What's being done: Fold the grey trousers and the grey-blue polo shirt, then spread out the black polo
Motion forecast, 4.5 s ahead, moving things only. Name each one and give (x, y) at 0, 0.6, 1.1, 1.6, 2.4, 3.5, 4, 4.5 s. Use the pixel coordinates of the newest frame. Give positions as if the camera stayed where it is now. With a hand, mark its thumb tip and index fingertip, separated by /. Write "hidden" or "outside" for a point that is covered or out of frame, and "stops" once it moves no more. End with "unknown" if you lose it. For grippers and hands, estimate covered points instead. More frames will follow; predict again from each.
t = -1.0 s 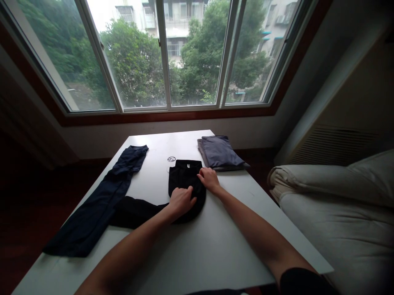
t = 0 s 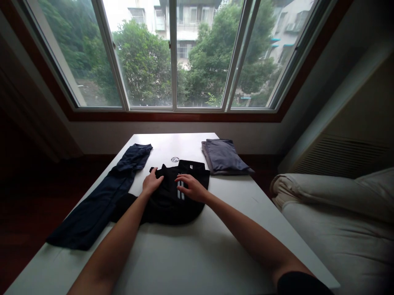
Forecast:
black polo shirt: (171, 197) (172, 196) (173, 198) (173, 196) (172, 195) (168, 173) (171, 190) (175, 222)
left hand: (162, 176)/(156, 167) (157, 179)/(162, 169) (166, 178)/(162, 175) (158, 176)/(156, 179) (147, 181)/(144, 175) (112, 147)/(113, 145) unknown
right hand: (179, 185)/(176, 180) (183, 181)/(186, 178) (186, 173)/(189, 180) (203, 160)/(204, 166) (206, 179)/(213, 178) (231, 150)/(231, 149) unknown

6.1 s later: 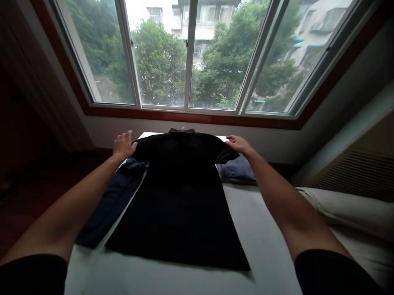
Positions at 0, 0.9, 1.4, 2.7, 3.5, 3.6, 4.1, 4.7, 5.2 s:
black polo shirt: (182, 197) (184, 213) (181, 211) (182, 208) (182, 210) (181, 210) (180, 209) (178, 210) (179, 204)
left hand: (138, 144)/(133, 136) (161, 245)/(171, 223) (146, 171)/(146, 164) (193, 204)/(199, 194) outside/(244, 271) outside/(244, 272) outside/(244, 273) (186, 196)/(191, 188) (146, 154)/(139, 155)

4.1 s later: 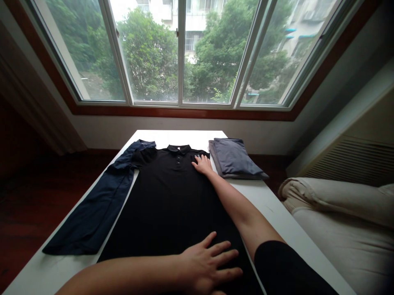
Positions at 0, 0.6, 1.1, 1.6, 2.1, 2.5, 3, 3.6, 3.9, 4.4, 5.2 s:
black polo shirt: (177, 210) (176, 211) (177, 203) (177, 201) (175, 203) (175, 204) (175, 201) (176, 198) (175, 199) (174, 200) (179, 196)
left hand: outside/(245, 273) (182, 196)/(188, 187) (139, 153)/(133, 155) (143, 148)/(141, 148) (158, 160)/(157, 159) (143, 160)/(143, 157) (153, 158)/(150, 158) (154, 150)/(153, 150) (153, 152)/(150, 154) (149, 163)/(147, 163) (163, 157)/(158, 152)
right hand: (193, 162)/(196, 157) (194, 159)/(196, 155) (194, 160)/(199, 155) (195, 159)/(197, 155) (181, 162)/(181, 158) (167, 166)/(166, 160) (155, 176)/(152, 169) (156, 174)/(153, 168) (157, 173)/(154, 167) (158, 171)/(156, 166) (198, 159)/(202, 154)

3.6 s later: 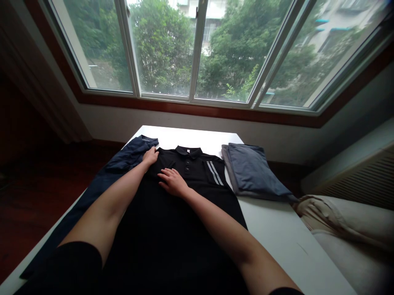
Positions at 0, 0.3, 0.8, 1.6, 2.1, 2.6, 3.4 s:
left hand: (159, 152)/(158, 152) (158, 154)/(154, 156) (153, 167)/(150, 167) (168, 161)/(163, 154) (167, 157)/(160, 151) (166, 155)/(163, 151) (167, 158)/(166, 156)
right hand: (160, 184)/(157, 176) (161, 182)/(158, 175) (162, 180)/(160, 173) (210, 167)/(214, 162) (206, 164)/(210, 158) (205, 161)/(208, 156) (204, 160)/(207, 156)

